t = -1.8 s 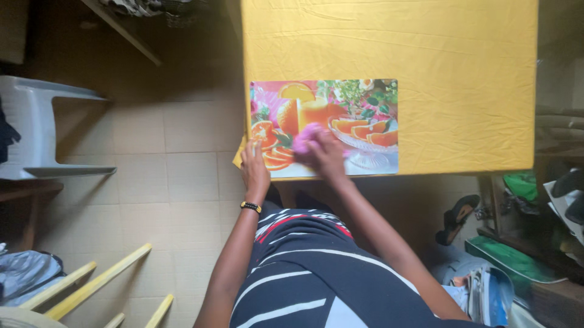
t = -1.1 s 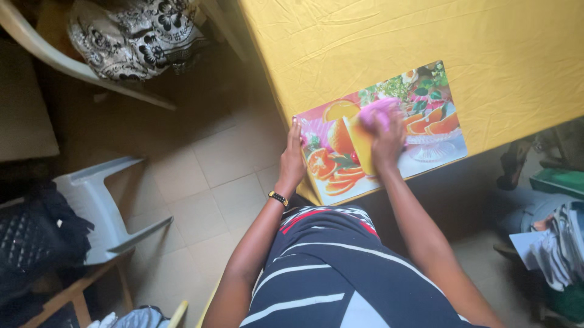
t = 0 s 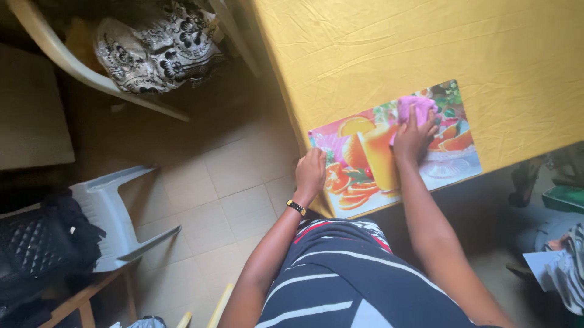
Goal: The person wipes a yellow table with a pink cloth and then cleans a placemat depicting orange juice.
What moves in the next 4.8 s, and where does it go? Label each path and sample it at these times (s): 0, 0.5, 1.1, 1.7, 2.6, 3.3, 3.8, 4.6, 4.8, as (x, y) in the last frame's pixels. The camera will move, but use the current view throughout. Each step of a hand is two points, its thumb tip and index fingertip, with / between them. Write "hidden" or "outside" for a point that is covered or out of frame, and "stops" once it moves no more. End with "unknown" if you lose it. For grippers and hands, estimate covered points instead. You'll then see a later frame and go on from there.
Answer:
pink cloth: (416, 113) (444, 84) (440, 88) (417, 95) (452, 150) (436, 156) (426, 150) (314, 176) (326, 154)
left hand: (324, 153)/(321, 155) (354, 159)/(352, 151) (371, 166)/(358, 143) (374, 169)/(359, 143) (371, 181)/(378, 155) (353, 198)/(360, 181) (319, 201)/(316, 182) (321, 207)/(306, 196) (325, 211)/(311, 204)
right hand: (397, 122)/(406, 104) (437, 103)/(437, 83) (428, 107)/(429, 88) (411, 116)/(414, 95) (444, 169)/(447, 151) (424, 166)/(433, 150) (408, 162)/(418, 144) (331, 185)/(317, 179) (336, 167)/(330, 159)

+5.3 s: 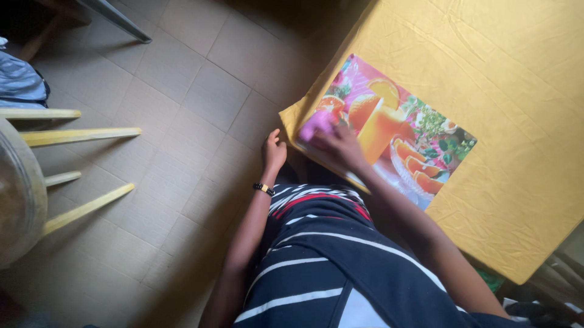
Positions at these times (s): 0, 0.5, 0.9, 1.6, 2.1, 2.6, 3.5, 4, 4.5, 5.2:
pink cloth: (318, 127) (324, 140) (322, 139) (377, 151) (378, 119) (376, 95) (402, 99) (427, 132) (320, 48) (308, 39)
left hand: (282, 141)/(278, 127) (281, 148)/(283, 140) (302, 155)/(310, 139) (338, 148)/(347, 133) (352, 145)/(356, 131) (339, 130)/(341, 127) (308, 103)/(313, 88) (331, 115)/(336, 90) (325, 130)/(336, 110) (322, 128)/(331, 114)
right hand: (321, 142)/(315, 135) (324, 161)/(325, 146) (313, 165)/(314, 146) (368, 166)/(377, 152) (378, 140)/(381, 119) (369, 116)/(379, 96) (377, 110)/(397, 96) (411, 146)/(428, 131) (340, 49)/(339, 47) (320, 53)/(320, 42)

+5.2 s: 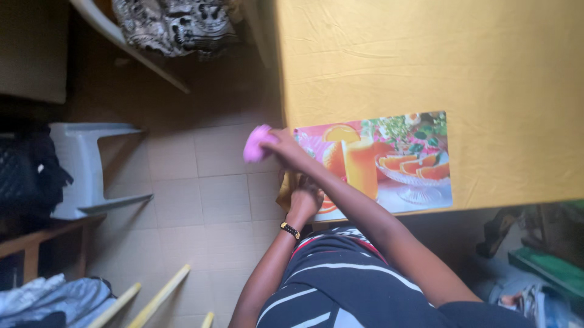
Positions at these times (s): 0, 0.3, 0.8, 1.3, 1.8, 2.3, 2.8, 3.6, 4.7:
pink cloth: (259, 143) (331, 133) (353, 162) (428, 132) (441, 209) (435, 159) (441, 208) (368, 196) (453, 221)
left hand: (318, 192)/(317, 175) (329, 189)/(330, 176) (344, 188)/(343, 175) (362, 203)/(356, 177) (355, 199)/(354, 176) (345, 205)/(351, 178) (327, 209)/(323, 185) (300, 215)/(290, 199) (367, 210)/(377, 189)
right hand: (274, 145)/(269, 137) (332, 149)/(328, 138) (363, 178)/(357, 166) (425, 154)/(425, 135) (443, 215)/(445, 200) (430, 180)/(433, 161) (435, 220)/(445, 204) (367, 206)/(384, 185) (455, 223)/(449, 213)

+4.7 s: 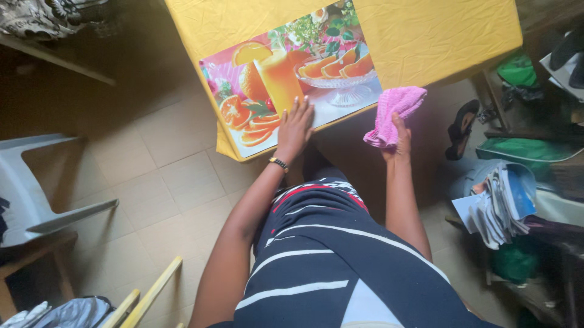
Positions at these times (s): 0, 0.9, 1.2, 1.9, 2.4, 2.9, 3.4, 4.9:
pink cloth: (394, 115) (326, 121) (331, 122) (340, 127) (341, 125) (343, 127) (345, 124) (344, 116)
left hand: (310, 131)/(311, 105) (276, 143)/(273, 126) (276, 145)/(275, 132) (276, 145)/(274, 134) (280, 142)/(274, 128) (282, 141)/(274, 128) (278, 142)/(274, 129) (278, 143)/(275, 140)
right hand: (395, 115)/(390, 109) (326, 122)/(323, 116) (331, 123)/(328, 118) (339, 127)/(336, 121) (339, 127)/(339, 120) (342, 128)/(341, 121) (344, 125)/(342, 118) (346, 116)/(342, 111)

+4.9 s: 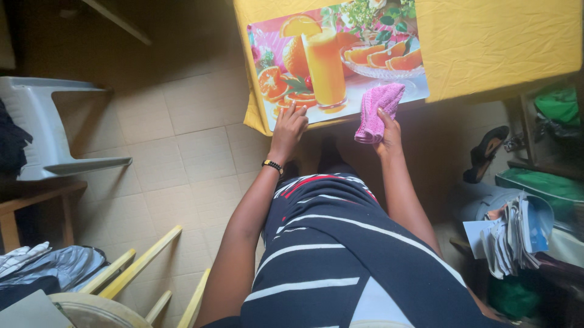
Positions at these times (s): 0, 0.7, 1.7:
pink cloth: (378, 111) (373, 117) (363, 122)
left hand: (306, 125)/(304, 122) (305, 128)/(305, 123) (309, 132)/(318, 113)
right hand: (380, 110)/(377, 105) (374, 117)/(372, 111) (363, 130)/(371, 103)

